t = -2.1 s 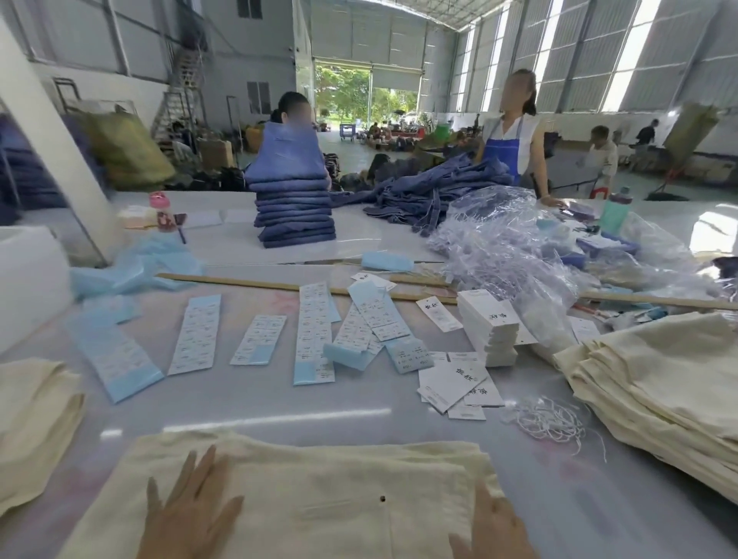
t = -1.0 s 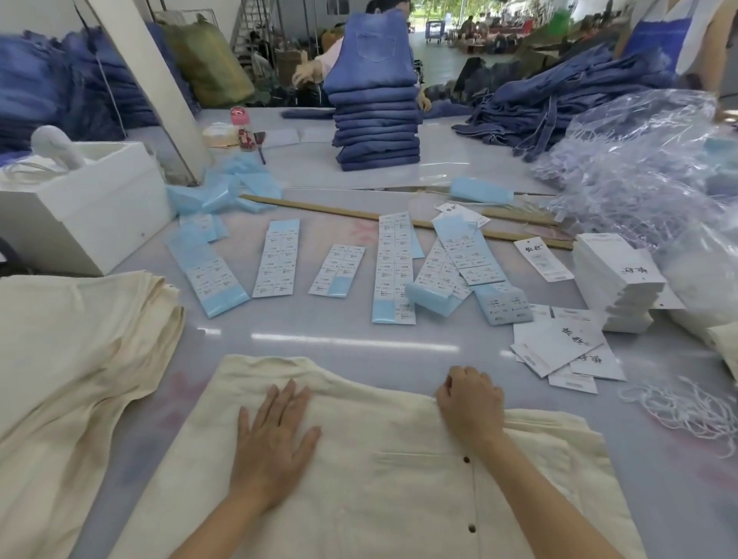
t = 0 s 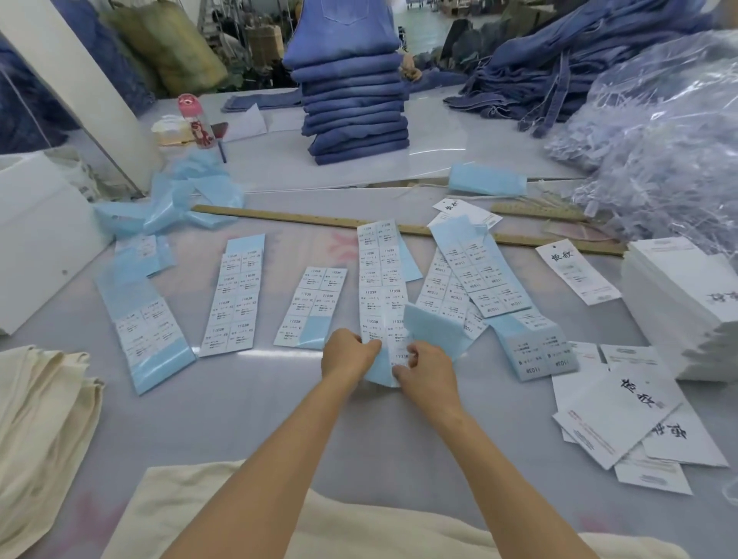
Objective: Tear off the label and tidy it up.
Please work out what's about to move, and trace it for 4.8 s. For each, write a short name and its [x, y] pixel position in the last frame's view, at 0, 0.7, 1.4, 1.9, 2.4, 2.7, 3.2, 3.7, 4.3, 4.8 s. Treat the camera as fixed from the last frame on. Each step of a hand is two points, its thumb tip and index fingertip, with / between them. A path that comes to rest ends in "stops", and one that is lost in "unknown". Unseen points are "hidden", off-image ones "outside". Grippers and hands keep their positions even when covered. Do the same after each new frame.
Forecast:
small white sticker label: [400, 369] [404, 375] [405, 379] [402, 382] [403, 381] [533, 373] [656, 395] [611, 409] [608, 414] [616, 416]
left hand: [378, 341]/[373, 353] [388, 335]/[387, 338] [385, 332]/[379, 340] [380, 328]/[375, 334] [362, 337]/[355, 341] [390, 357]/[368, 334] [628, 458]/[615, 434] [596, 446]/[585, 419] [602, 440]/[603, 399] [615, 424]/[586, 428]
right hand: [399, 364]/[406, 351] [394, 349]/[396, 336] [399, 353]/[402, 349] [403, 354]/[398, 349] [419, 363]/[420, 367] [554, 362]/[557, 363] [665, 379]/[675, 382] [622, 390]/[623, 395] [618, 387]/[614, 391] [627, 392]/[620, 395]

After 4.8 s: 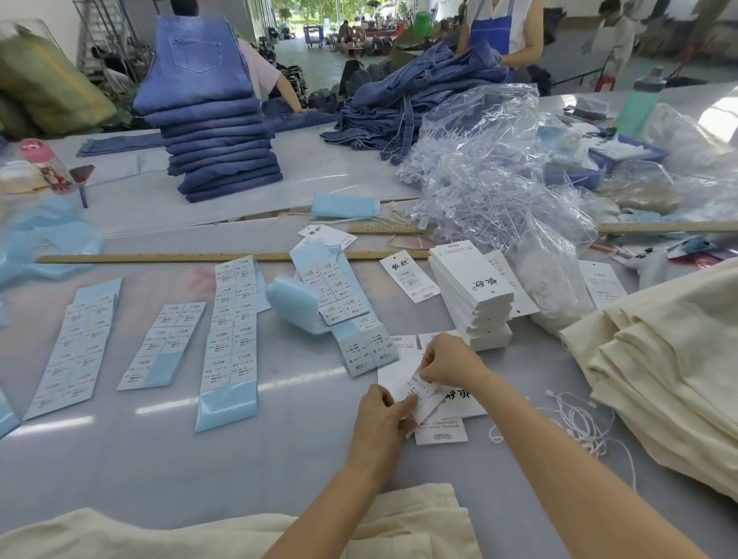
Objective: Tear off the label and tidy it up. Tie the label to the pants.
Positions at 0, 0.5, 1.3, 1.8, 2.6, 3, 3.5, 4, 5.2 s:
small white sticker label: [421, 391] [422, 391] [425, 392] hidden hidden [400, 488] outside outside outside
white hang tag: [420, 395] [420, 395] [434, 385] [437, 362] [431, 360] [412, 480] outside outside outside
white tag string: hidden hidden hidden hidden hidden hidden [628, 461] [588, 487] outside
left hand: [414, 398]/[393, 406] [415, 393]/[397, 406] [442, 408]/[411, 384] [403, 381]/[401, 401] [396, 377]/[397, 382] [425, 422]/[422, 428] [366, 492]/[367, 504] [439, 558]/[442, 558] outside
right hand: [430, 370]/[430, 374] [416, 380]/[424, 346] [469, 384]/[465, 388] [473, 405]/[470, 406] [417, 379]/[407, 372] [404, 436]/[393, 462] [634, 477]/[640, 479] [593, 505]/[581, 499] outside

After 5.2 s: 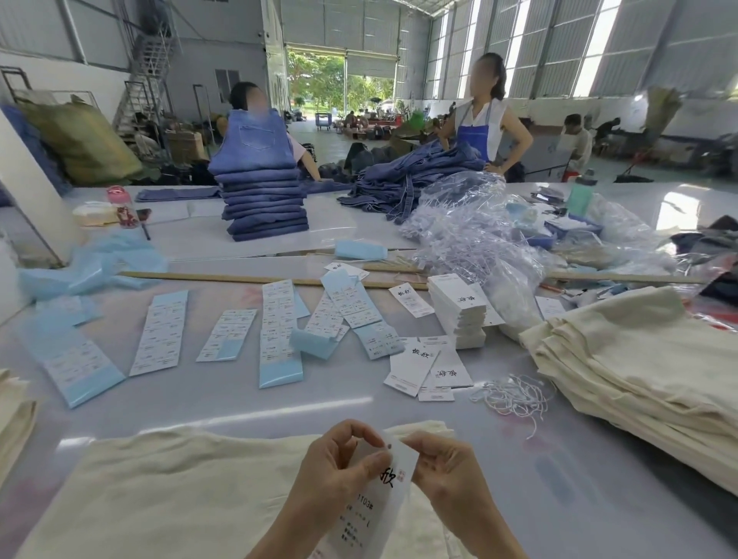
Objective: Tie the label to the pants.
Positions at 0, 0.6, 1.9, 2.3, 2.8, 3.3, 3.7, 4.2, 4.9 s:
small white sticker label: [359, 519] [353, 504] hidden outside stops
white hang tag: [367, 504] [354, 482] [295, 532] outside stops
white tag string: [393, 443] [394, 439] [397, 511] outside outside outside outside outside outside
left hand: [393, 463]/[379, 450] [397, 457]/[394, 441] [366, 481]/[360, 476] [406, 536]/[403, 546] outside outside outside outside outside
right hand: [386, 463]/[380, 453] [394, 458]/[388, 449] [427, 526]/[425, 532] outside outside outside outside outside outside

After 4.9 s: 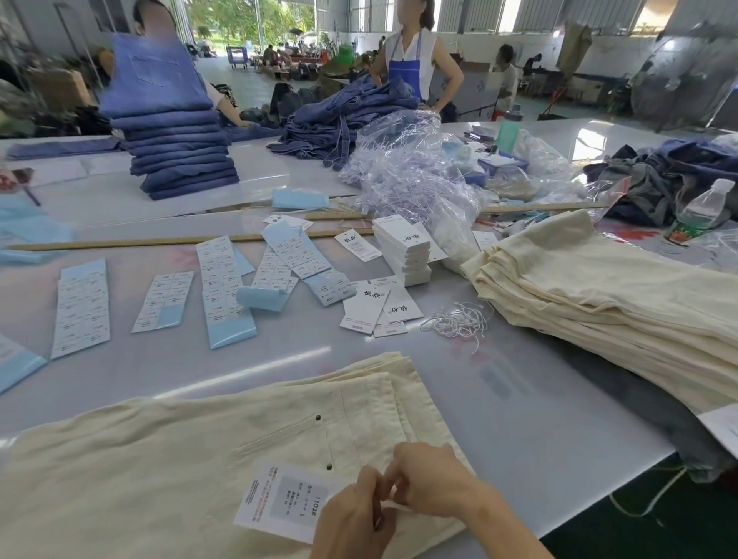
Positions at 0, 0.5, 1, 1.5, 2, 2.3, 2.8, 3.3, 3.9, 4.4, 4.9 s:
white hang tag: [288, 503] [288, 503] [288, 503] [288, 503] [288, 503] [320, 522] [340, 517] stops
white tag string: [383, 505] [386, 502] [378, 503] [377, 499] [378, 498] [376, 467] [382, 457] [382, 457] [390, 456] [385, 455] [388, 461]
left hand: [392, 558]/[386, 504] [390, 500]/[377, 489] [391, 504]/[369, 496] [382, 505]/[376, 494] [381, 505]/[380, 496] [360, 481]/[361, 469] [384, 460]/[377, 461] [385, 471]/[377, 457] [385, 461]/[384, 455] [388, 458]/[361, 446] [388, 461]/[355, 447]
right hand: [399, 483]/[379, 491] [383, 484]/[377, 490] [391, 483]/[385, 491] [396, 489]/[379, 497] [389, 480]/[385, 488] [383, 452]/[385, 454] [383, 440]/[376, 434] [380, 443]/[375, 433] [393, 439]/[386, 433] [387, 449]/[383, 443] [386, 453]/[383, 448]

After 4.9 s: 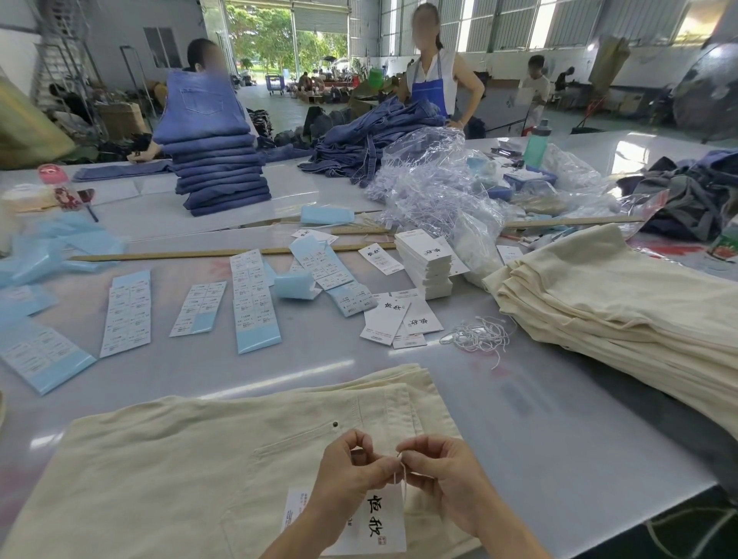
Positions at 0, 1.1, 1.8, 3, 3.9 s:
cream pants: [256, 468] [256, 468] [256, 468] [275, 494] [310, 424]
white hang tag: [351, 520] [345, 520] [359, 507] [415, 537] [454, 544]
white tag string: [401, 470] [397, 473] [387, 468] [436, 512] hidden
left hand: [400, 469]/[369, 453] [400, 469]/[372, 462] [361, 519]/[349, 495] [89, 517]/[56, 522] [222, 370]/[231, 328]
right hand: [399, 461]/[396, 456] [396, 471]/[392, 466] [390, 462]/[386, 461] [410, 435]/[470, 417] [472, 415]/[491, 414]

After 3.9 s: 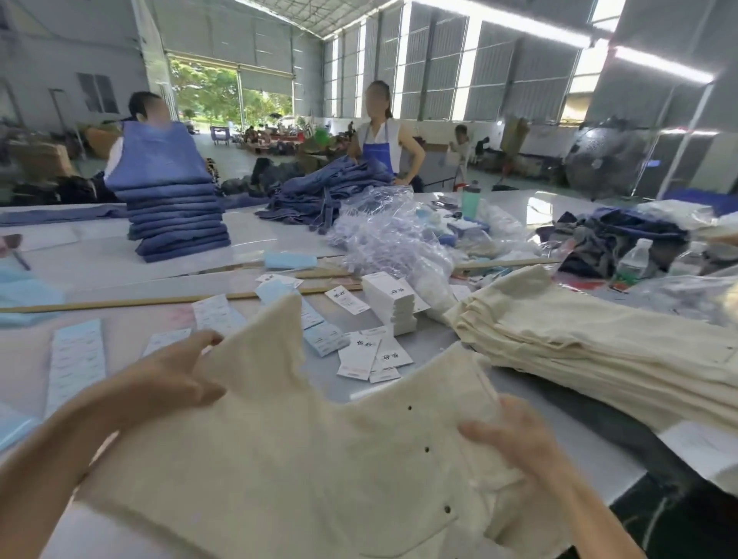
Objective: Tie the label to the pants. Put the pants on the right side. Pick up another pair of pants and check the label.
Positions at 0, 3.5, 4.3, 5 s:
left hand: [236, 405]/[240, 365] outside outside unknown
right hand: [458, 429]/[474, 427] outside outside unknown

